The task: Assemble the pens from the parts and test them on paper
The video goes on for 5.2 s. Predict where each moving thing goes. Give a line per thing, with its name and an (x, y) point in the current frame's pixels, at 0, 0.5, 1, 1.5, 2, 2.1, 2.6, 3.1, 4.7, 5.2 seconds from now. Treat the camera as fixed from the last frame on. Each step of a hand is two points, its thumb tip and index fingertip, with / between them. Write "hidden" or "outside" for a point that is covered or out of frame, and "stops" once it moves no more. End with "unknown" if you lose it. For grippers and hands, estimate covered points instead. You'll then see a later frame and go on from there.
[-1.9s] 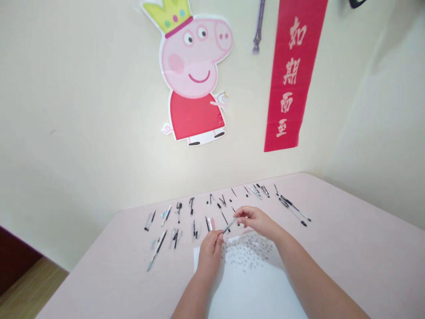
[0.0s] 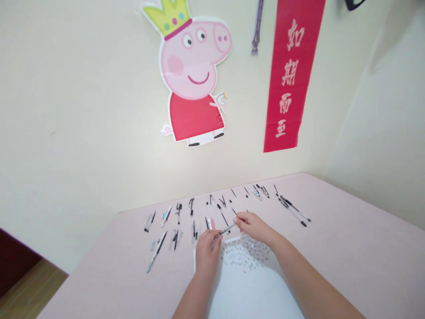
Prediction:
grey translucent pen: (226, 229) (226, 230) (225, 231) (221, 231) (220, 233) (221, 233) (221, 231) (218, 229) (222, 232) (236, 217)
left hand: (220, 237)/(223, 234) (220, 237)/(223, 233) (220, 237)/(222, 235) (221, 237)/(222, 234) (219, 237)/(220, 238) (220, 237)/(220, 238) (220, 237)/(221, 238) (220, 235)/(218, 228) (210, 232)/(220, 233) (205, 230)/(216, 233)
right hand: (234, 221)/(240, 229) (233, 221)/(239, 229) (235, 222)/(237, 228) (229, 220)/(227, 220) (226, 222)/(225, 226) (227, 221)/(223, 220) (228, 218)/(223, 220) (229, 226)/(220, 211) (230, 231)/(222, 225) (226, 220)/(226, 226)

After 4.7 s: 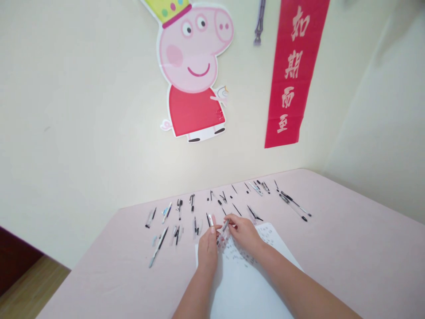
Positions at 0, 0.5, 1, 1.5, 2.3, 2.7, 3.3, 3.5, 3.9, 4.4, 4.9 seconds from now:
grey translucent pen: (224, 228) (238, 212) (230, 230) (227, 235) (224, 239) (225, 239) (225, 240) (225, 240) (225, 240) (226, 239) (232, 233)
left hand: (212, 227)/(221, 229) (207, 226)/(217, 228) (206, 227)/(215, 231) (209, 250)/(213, 251) (214, 261)/(216, 254) stops
right hand: (232, 226)/(223, 220) (228, 216)/(228, 221) (220, 238)/(223, 240) (222, 248)/(220, 248) (222, 250)/(219, 251) (222, 249)/(218, 251) (222, 249)/(219, 252) (223, 250)/(219, 253) (223, 250)/(219, 253) (224, 251)/(221, 253) (224, 243)/(221, 242)

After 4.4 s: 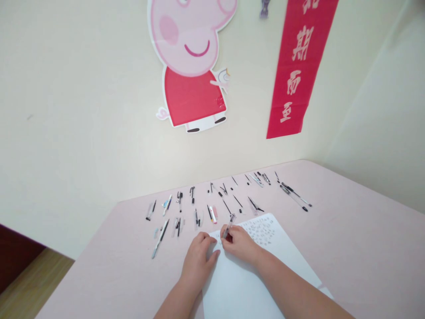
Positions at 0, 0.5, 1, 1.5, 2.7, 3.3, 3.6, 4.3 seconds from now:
grey translucent pen: (227, 230) (234, 224) (231, 227) (230, 228) (230, 230) (237, 221) (236, 235) (225, 244)
clear grey pen cap: hidden hidden (212, 255) (212, 257) (211, 257) (211, 258) (210, 258) (222, 254)
left hand: (215, 251)/(218, 244) (216, 250)/(218, 244) (218, 252)/(222, 252) (219, 251)/(225, 249) (219, 252)/(226, 250) (219, 251)/(224, 251) (220, 252)/(221, 244) (230, 270)/(230, 247)
right hand: (225, 241)/(222, 243) (225, 234)/(222, 233) (227, 239)/(223, 239) (226, 239)/(223, 240) (227, 241)/(224, 241) (227, 230)/(225, 231) (226, 229)/(220, 224) (228, 236)/(215, 224)

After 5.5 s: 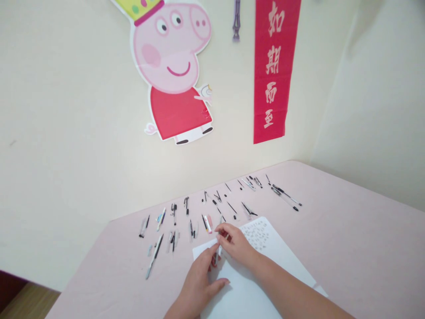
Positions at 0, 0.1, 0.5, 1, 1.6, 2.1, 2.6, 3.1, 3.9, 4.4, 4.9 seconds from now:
grey translucent pen: (220, 249) (223, 240) (257, 197) (275, 201) stops
white pen barrel: (247, 183) (247, 183) (247, 183) (247, 183) (247, 183) (247, 183) (247, 183) (247, 183) (247, 183) (249, 188) (251, 192)
left hand: (225, 283)/(219, 246) (223, 282)/(219, 244) (224, 281)/(226, 263) (224, 279)/(225, 264) (224, 278)/(226, 265) (223, 279)/(225, 266) (223, 276)/(225, 264) (217, 265)/(219, 263) (218, 266)/(220, 266) stops
right hand: (220, 237)/(215, 234) (223, 227)/(222, 225) (257, 202)/(258, 191) (278, 203)/(274, 201) (283, 208)/(283, 209) (283, 206)/(282, 206) (265, 204)/(262, 203) (260, 209)/(262, 214) (258, 196)/(255, 194) (251, 187)/(245, 182) (261, 200)/(256, 199)

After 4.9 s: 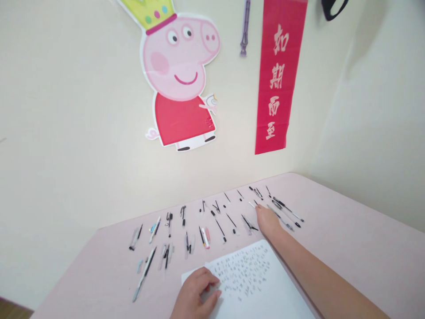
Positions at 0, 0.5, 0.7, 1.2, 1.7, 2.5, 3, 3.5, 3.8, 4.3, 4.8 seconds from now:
white pen barrel: (252, 205) (254, 215) (254, 217) (254, 214) (221, 240) (218, 254) (217, 254) (210, 254) (210, 245) (223, 254) (223, 252)
black ink refill: (256, 203) (259, 212) (259, 213) (259, 212) (262, 216) (262, 216) (262, 216) (265, 216) (262, 214) (247, 215) (243, 220)
left hand: (215, 294)/(219, 288) (220, 297)/(224, 293) (231, 292)/(234, 287) (239, 265)/(236, 275) (223, 251)/(223, 243) (215, 246)/(217, 244) (215, 247)/(216, 245) (208, 246)/(213, 243) (213, 245)/(215, 242) (227, 257)/(229, 252) (226, 256)/(230, 251)
right hand: (262, 213)/(257, 212) (263, 224)/(260, 225) (261, 223)/(261, 223) (260, 220)/(260, 222) (231, 245)/(229, 248) (254, 219)/(253, 222) (270, 224)/(272, 223) (270, 225)/(271, 225) (263, 221)/(263, 224) (237, 229)/(237, 229) (231, 236)/(234, 235)

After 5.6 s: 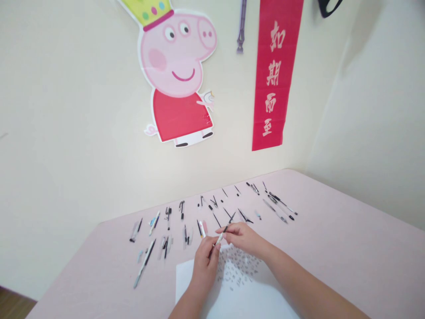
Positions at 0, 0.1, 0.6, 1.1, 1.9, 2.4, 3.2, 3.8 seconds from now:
right hand: (222, 236)/(226, 246) (222, 237)/(223, 246) (242, 216)/(237, 214) (260, 218)/(263, 217) (237, 217)/(239, 217) (227, 224)/(230, 224) (225, 232)/(226, 230) (227, 237)/(226, 236)

